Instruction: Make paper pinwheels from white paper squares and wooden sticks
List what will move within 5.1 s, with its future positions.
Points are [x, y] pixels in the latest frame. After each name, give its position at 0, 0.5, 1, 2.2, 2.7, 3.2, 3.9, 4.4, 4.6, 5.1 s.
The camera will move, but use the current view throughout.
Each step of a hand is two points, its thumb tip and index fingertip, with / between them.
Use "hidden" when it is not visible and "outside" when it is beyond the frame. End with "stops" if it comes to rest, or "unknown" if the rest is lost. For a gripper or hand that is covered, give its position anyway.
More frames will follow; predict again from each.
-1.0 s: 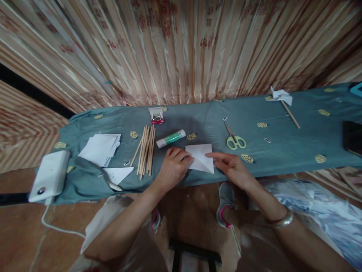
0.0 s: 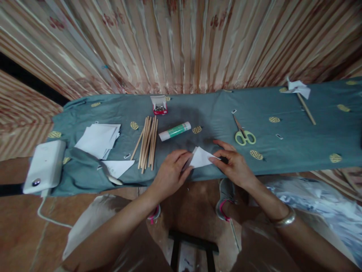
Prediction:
creased white paper square: [200, 158] [199, 156] [200, 156] [200, 156] [201, 156] [199, 157] [198, 156] [202, 153] [201, 146] [197, 129]
left hand: [192, 167]/[195, 159] [204, 186]/[207, 165] [205, 187]/[207, 165] [203, 187]/[207, 164] [199, 185]/[203, 165] [179, 184]/[185, 172] [191, 155]/[190, 148] [201, 158]/[194, 160] [197, 148]/[192, 152] [187, 130]/[182, 141]
right hand: [210, 157]/[211, 161] [212, 157]/[213, 161] [214, 156]/[215, 161] [211, 159]/[215, 160] [210, 160]/[215, 158] [222, 157]/[221, 158] [212, 161]/[209, 161] [242, 136]/[242, 130] [243, 137]/[244, 135] [240, 139]/[242, 137]

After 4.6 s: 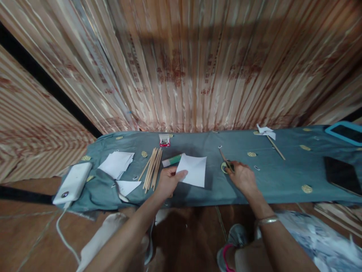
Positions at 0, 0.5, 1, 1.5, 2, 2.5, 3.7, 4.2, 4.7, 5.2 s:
creased white paper square: [192, 170] [189, 158] [189, 154] [189, 150] [195, 153] [195, 154] [197, 156] stops
green-handled scissors: [226, 162] [225, 163] [217, 172] [212, 182] stops
left hand: [189, 171]/[186, 175] [183, 158]/[180, 166] [183, 156]/[180, 162] [183, 152]/[182, 156] [189, 155]/[187, 161] [190, 156]/[187, 162] [193, 159]/[191, 163] stops
right hand: [229, 167]/[230, 165] [226, 169]/[229, 167] [219, 177]/[217, 173] [217, 187]/[207, 180] [214, 191]/[208, 182] stops

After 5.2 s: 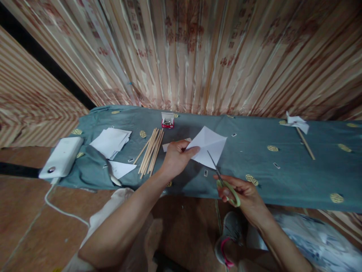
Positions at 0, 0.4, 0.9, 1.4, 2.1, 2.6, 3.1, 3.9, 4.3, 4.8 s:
creased white paper square: [207, 146] [198, 140] [215, 171] [217, 181] [216, 159] [202, 144] stops
green-handled scissors: [221, 179] [224, 185] [246, 162] [235, 171] [237, 158] [228, 169] [217, 183] stops
left hand: [200, 149]/[196, 154] [192, 142]/[190, 146] [206, 168]/[201, 171] [215, 175]/[207, 178] [224, 172]/[218, 168] [207, 150]/[201, 150] [205, 148]/[199, 149] [206, 150]/[200, 150] [205, 150]/[199, 150] [202, 155]/[199, 153]
right hand: [221, 189]/[216, 177] [228, 196]/[217, 184] [237, 173]/[239, 159] [228, 181]/[229, 168] [224, 165]/[229, 158] [223, 176]/[219, 168] [214, 198]/[207, 185] stops

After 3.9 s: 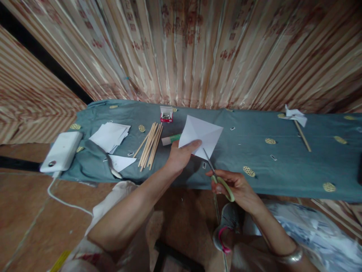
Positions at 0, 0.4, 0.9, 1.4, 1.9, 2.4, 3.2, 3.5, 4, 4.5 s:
left hand: [204, 142]/[198, 143] [203, 142]/[197, 143] [200, 147]/[198, 145] [203, 150]/[201, 145] [204, 151]/[201, 147] stops

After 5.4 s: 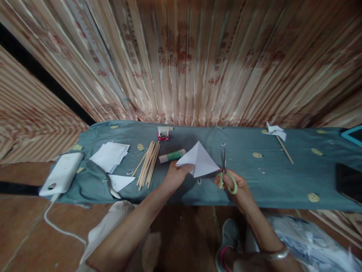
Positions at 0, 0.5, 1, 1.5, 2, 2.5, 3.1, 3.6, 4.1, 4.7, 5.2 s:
creased white paper square: [199, 159] [207, 169] [211, 162] [202, 155] [192, 150] [192, 150] [194, 152] stops
green-handled scissors: [225, 172] [228, 166] [231, 164] [221, 166] [205, 187] [206, 184] stops
left hand: [195, 166]/[194, 165] [204, 171]/[203, 173] [206, 163]/[206, 165] [200, 155]/[200, 156] [191, 149]/[190, 152] [189, 152]/[189, 152] [191, 153]/[192, 153] [190, 154]/[192, 153] [190, 153]/[191, 153] [192, 155]/[193, 155] [192, 154]/[194, 155]
right hand: [221, 175]/[216, 172] [219, 170]/[218, 165] [220, 166]/[222, 165] [216, 169]/[213, 171] [204, 194]/[196, 190] [205, 193]/[198, 190] [204, 193]/[198, 189] [203, 193]/[197, 189] stops

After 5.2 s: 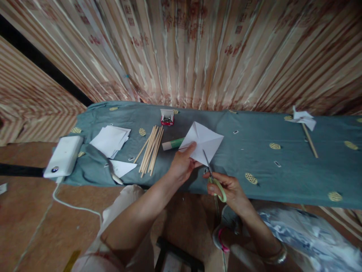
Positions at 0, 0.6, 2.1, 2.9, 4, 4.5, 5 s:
creased white paper square: [202, 143] [204, 145] [203, 145] [194, 138] [214, 169] [220, 158] [211, 152]
green-handled scissors: [212, 175] [213, 175] [213, 175] [218, 181] [239, 166] [246, 161] [235, 165]
left hand: [198, 143]/[200, 144] [199, 145]/[202, 145] [201, 145]/[202, 147] [191, 137]/[191, 139] [216, 165]/[213, 167] [225, 173]/[221, 160] [212, 161]/[207, 156]
right hand: [207, 186]/[203, 180] [207, 186]/[204, 179] [206, 185]/[204, 179] [213, 190]/[209, 184] [226, 173]/[228, 167] [229, 167]/[234, 162] [226, 168]/[224, 166]

